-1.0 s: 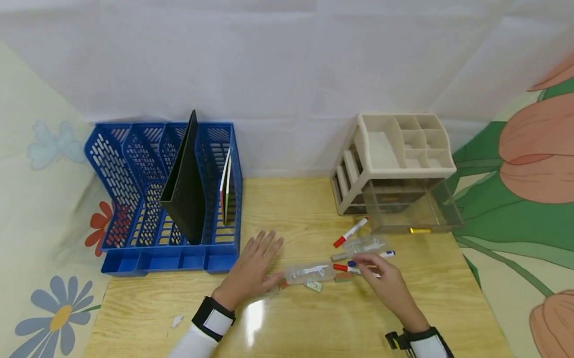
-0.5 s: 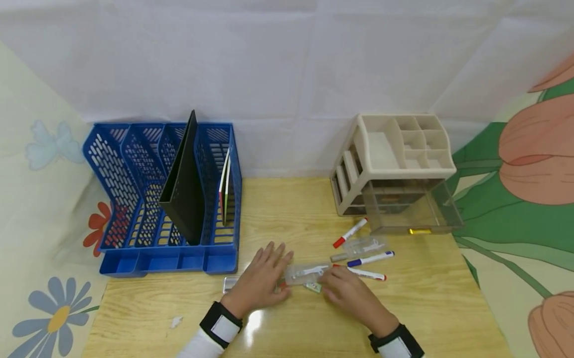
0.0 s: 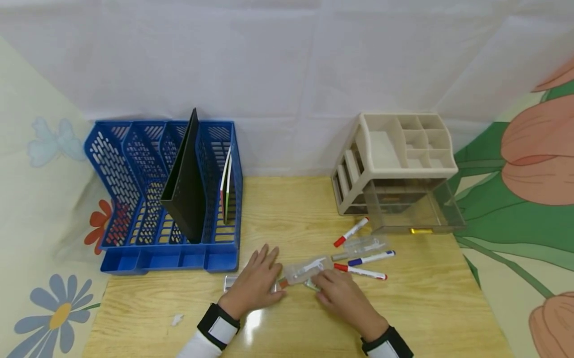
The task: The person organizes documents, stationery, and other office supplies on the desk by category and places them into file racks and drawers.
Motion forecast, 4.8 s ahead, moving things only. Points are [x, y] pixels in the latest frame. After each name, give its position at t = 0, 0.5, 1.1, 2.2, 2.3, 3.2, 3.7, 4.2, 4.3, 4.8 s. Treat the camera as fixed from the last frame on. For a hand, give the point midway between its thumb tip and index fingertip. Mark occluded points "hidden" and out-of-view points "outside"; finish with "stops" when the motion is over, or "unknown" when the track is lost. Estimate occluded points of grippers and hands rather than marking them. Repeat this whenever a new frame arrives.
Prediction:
white and green eraser: [310, 285] [309, 284] [330, 271] [389, 200] stops
left hand: [294, 282] [292, 277] [294, 266] [289, 267] [288, 269] [282, 272] [281, 265] [281, 265] [284, 269] [293, 281]
right hand: [326, 288] [322, 285] [342, 271] [403, 200] [399, 199] [399, 194] [380, 206] [337, 243] [331, 251] [323, 262]

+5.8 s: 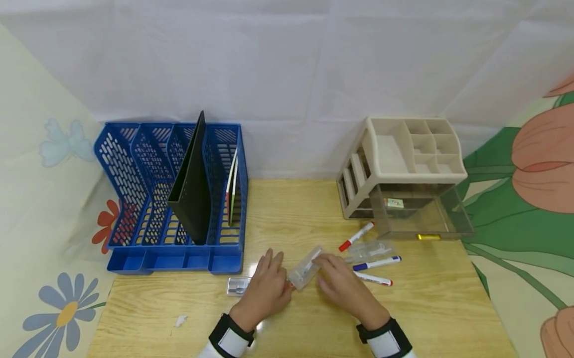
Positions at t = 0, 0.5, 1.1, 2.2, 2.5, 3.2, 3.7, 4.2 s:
left hand: [297, 286] [295, 283] [307, 277] [286, 264] [285, 266] [284, 273] stops
right hand: [327, 270] [311, 283] [309, 280] [361, 252] [383, 233] [424, 209] [424, 205] [425, 202]

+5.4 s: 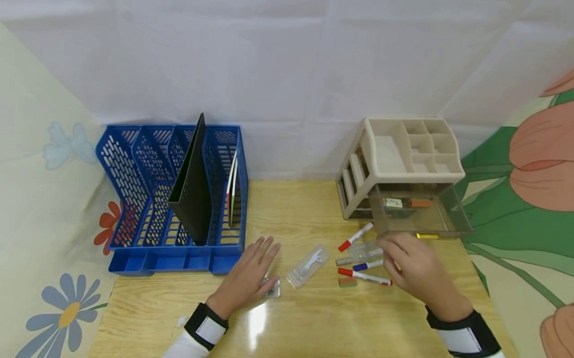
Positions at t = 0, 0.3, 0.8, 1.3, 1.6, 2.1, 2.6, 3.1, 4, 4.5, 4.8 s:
orange-brown eraser: [347, 282] [347, 282] hidden hidden hidden [352, 263] [377, 247] [401, 224] hidden hidden hidden
left hand: [290, 262] [296, 262] [302, 262] [304, 262] [307, 262] [309, 261] [304, 257] [296, 259] [290, 270] stops
right hand: [394, 248] [377, 259] [352, 283] [351, 281] [352, 279] [364, 268] [387, 252] [413, 227] [406, 217] [401, 215] [401, 215]

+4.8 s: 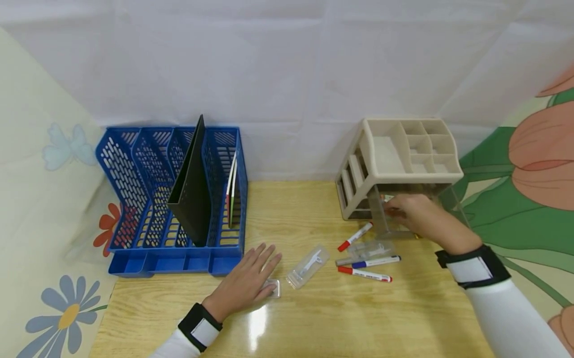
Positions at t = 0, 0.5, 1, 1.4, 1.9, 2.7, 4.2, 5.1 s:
long grey eraser: [344, 262] [344, 262] [344, 262] [344, 262] [344, 262] hidden [312, 254] [333, 244]
left hand: [289, 271] [289, 269] [291, 266] [291, 261] [296, 256] [297, 255] [323, 251] [311, 241]
right hand: [400, 215] [401, 212] [389, 226] [361, 250] [353, 257] [348, 262] [326, 257] [341, 245]

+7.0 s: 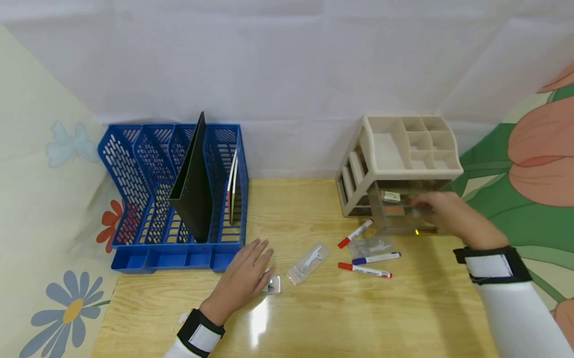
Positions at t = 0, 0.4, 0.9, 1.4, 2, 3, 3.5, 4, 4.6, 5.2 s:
translucent top drawer with gold handle: [416, 208] [416, 208] [416, 208] [416, 208] [418, 207] [407, 189] stops
translucent middle drawer with gold handle: hidden hidden hidden hidden hidden [382, 200] [382, 200] [390, 200] [395, 207] [401, 213]
left hand: [283, 262] [284, 265] [284, 266] [282, 267] [282, 269] [280, 271] [281, 273] [285, 270] [290, 268] [296, 267]
right hand: [428, 211] [427, 210] [456, 207] [463, 230] [445, 231] [431, 191] [432, 188] [415, 200] unknown

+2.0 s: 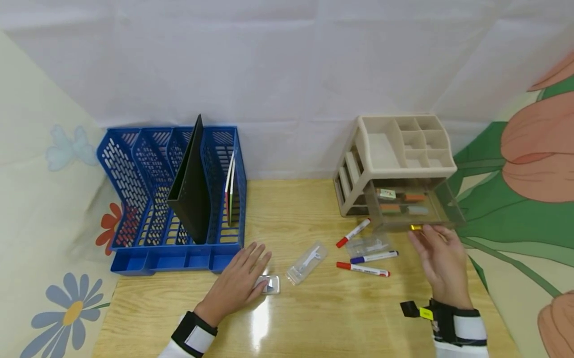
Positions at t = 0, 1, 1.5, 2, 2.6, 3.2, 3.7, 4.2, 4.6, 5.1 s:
translucent top drawer with gold handle: [413, 205] [402, 187] stops
translucent middle drawer with gold handle: hidden [379, 199] [379, 199] [386, 198] [392, 205] [397, 212] [399, 218] stops
left hand: [280, 268] [278, 271] [279, 273] [283, 270] [288, 268] [294, 267] [311, 263] [320, 261] [329, 263] [349, 269]
right hand: [440, 228] [426, 189] [427, 187] [411, 199] unknown

